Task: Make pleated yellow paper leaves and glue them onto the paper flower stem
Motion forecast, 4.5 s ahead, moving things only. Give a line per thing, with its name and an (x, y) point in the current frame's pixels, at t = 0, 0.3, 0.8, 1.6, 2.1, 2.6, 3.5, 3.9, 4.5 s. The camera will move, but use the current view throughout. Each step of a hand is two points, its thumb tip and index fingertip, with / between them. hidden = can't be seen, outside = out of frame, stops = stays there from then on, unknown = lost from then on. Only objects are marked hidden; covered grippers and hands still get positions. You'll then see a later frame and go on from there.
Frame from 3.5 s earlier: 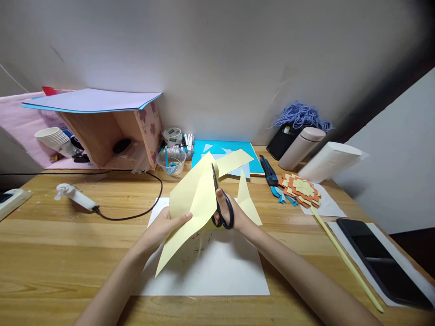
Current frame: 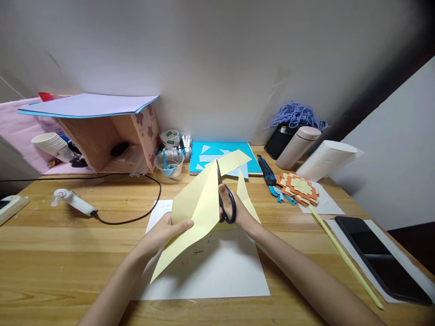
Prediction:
black scissors: (223, 193) (223, 192) (224, 191) (215, 198) (211, 197) (278, 208) (290, 212) stops
diamond-shaped yellow paper: (196, 206) (197, 207) (198, 207) (185, 202) (179, 199) (202, 233) (235, 238) (243, 272) (257, 229)
pointed yellow paper offcut: (245, 198) (245, 198) (245, 198) (245, 198) (245, 198) (245, 198) (245, 198) (253, 205) (228, 194)
pointed yellow paper offcut: (221, 226) (224, 226) (225, 225) (200, 220) (200, 220) (200, 220) (210, 193) (250, 210) (230, 194)
left hand: (195, 222)/(197, 214) (195, 223)/(197, 216) (195, 223)/(196, 218) (187, 209)/(187, 203) (180, 201)/(183, 202) (201, 236)/(204, 221) (201, 196)/(197, 195) (243, 203)/(235, 205) (222, 194)/(219, 193)
right hand: (220, 185)/(217, 208) (222, 184)/(218, 207) (220, 182)/(219, 202) (205, 194)/(210, 206) (206, 196)/(210, 210) (274, 204)/(280, 209) (252, 236)/(251, 220) (262, 253)/(260, 252) (270, 223)/(271, 221)

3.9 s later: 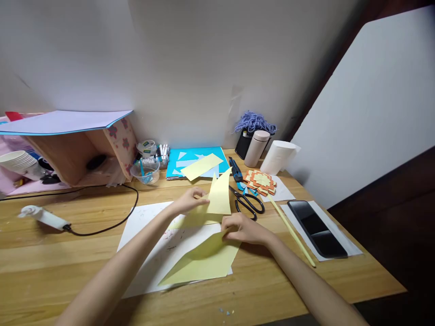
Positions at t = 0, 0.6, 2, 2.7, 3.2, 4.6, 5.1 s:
diamond-shaped yellow paper: (205, 256) (221, 220) (215, 206) (215, 206) (215, 206) hidden hidden
pointed yellow paper offcut: (219, 201) (198, 194) (173, 214) (186, 212) (171, 217) hidden hidden
pointed yellow paper offcut: (209, 203) (195, 192) (159, 219) (157, 222) (146, 234) hidden hidden
left hand: (209, 199)/(204, 202) (192, 193)/(190, 194) (164, 216)/(167, 214) (161, 212)/(163, 217) (156, 209)/(159, 206) unknown
right hand: (223, 239)/(223, 239) (233, 214)/(235, 213) (167, 202)/(168, 200) (176, 205)/(166, 209) (172, 207)/(156, 210) outside outside

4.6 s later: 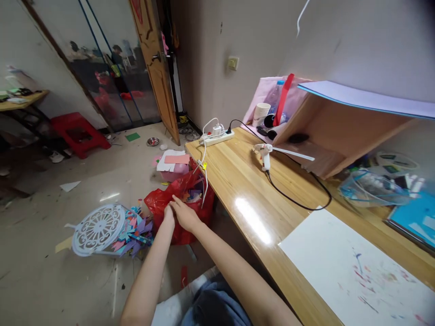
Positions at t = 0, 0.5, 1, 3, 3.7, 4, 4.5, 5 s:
right hand: (178, 213)/(170, 202) (189, 198)/(186, 193) (174, 190)/(170, 191) outside outside outside (431, 325)/outside outside

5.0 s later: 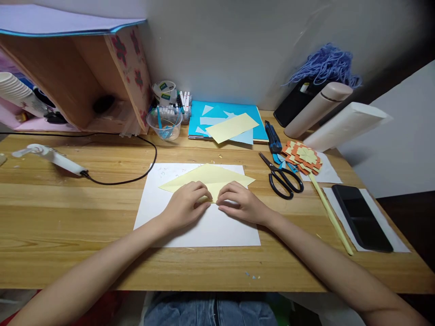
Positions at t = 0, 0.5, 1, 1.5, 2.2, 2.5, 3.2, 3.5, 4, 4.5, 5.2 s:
diamond-shaped yellow paper: (209, 179) (209, 179) (210, 180) (215, 206) (212, 202) (213, 203) (213, 204) (213, 204) (214, 203) (214, 200) (212, 198)
left hand: (209, 202)/(212, 202) (208, 204)/(210, 206) (208, 202)/(209, 204) (213, 175)/(211, 182) (206, 180)/(205, 183) (209, 186)/(203, 188) (208, 182)/(203, 186) (208, 182)/(205, 183) (208, 183)/(207, 184) (209, 180)/(210, 183) (204, 176)/(211, 173)
right hand: (222, 208)/(218, 206) (219, 204)/(216, 205) (219, 202)/(217, 203) (219, 178)/(219, 182) (216, 180)/(213, 183) (217, 182)/(214, 185) (215, 181)/(216, 182) (214, 181)/(216, 182) (215, 181)/(216, 182) (215, 179)/(214, 181) (217, 175)/(214, 176)

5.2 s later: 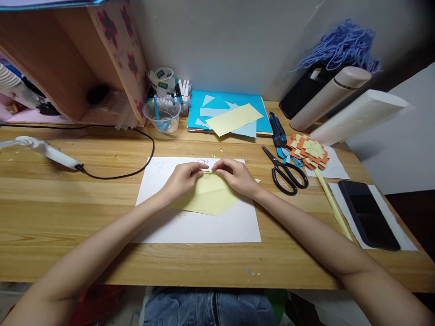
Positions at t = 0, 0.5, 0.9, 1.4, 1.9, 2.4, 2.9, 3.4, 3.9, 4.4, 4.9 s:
diamond-shaped yellow paper: (211, 194) (211, 199) (211, 200) (211, 202) (210, 203) (217, 194) (207, 173) (206, 169) stops
left hand: (203, 171)/(210, 168) (209, 177)/(210, 170) (209, 179)/(208, 172) (208, 180)/(206, 171) (208, 180)/(204, 170) (211, 185)/(217, 182) (211, 193)/(212, 198) (208, 190)/(209, 187) (208, 190)/(209, 183) (208, 188)/(204, 182) (207, 188)/(203, 183)
right hand: (217, 170)/(213, 171) (213, 177)/(212, 178) (215, 179)/(212, 183) (215, 180)/(212, 184) (215, 180)/(212, 182) (223, 178)/(221, 180) (222, 190)/(219, 191) (218, 186)/(217, 188) (217, 186)/(218, 186) (218, 184)/(223, 184) (225, 180)/(231, 181)

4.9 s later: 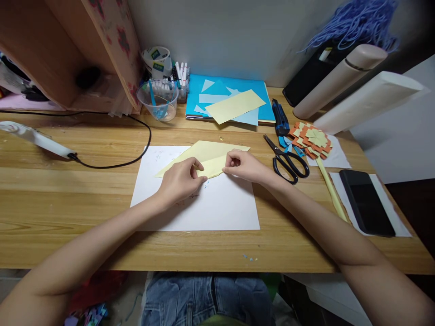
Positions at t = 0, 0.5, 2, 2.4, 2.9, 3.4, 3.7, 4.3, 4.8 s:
diamond-shaped yellow paper: (206, 158) (207, 157) (208, 155) (220, 172) (215, 191) (213, 190) (214, 191) (218, 190) (219, 190)
left hand: (205, 177)/(201, 172) (204, 177)/(200, 173) (208, 179)/(206, 173) (214, 170)/(215, 176) (207, 170)/(210, 172) (205, 170)/(206, 171) (203, 173)/(202, 177) (206, 180)/(207, 179) (206, 180)/(208, 177)
right hand: (224, 169)/(230, 170) (220, 171)/(226, 169) (215, 172)/(215, 174) (228, 170)/(226, 171) (216, 167)/(215, 170) (216, 169)/(214, 171) (219, 171)/(216, 175) (224, 170)/(218, 172) (223, 168)/(220, 169)

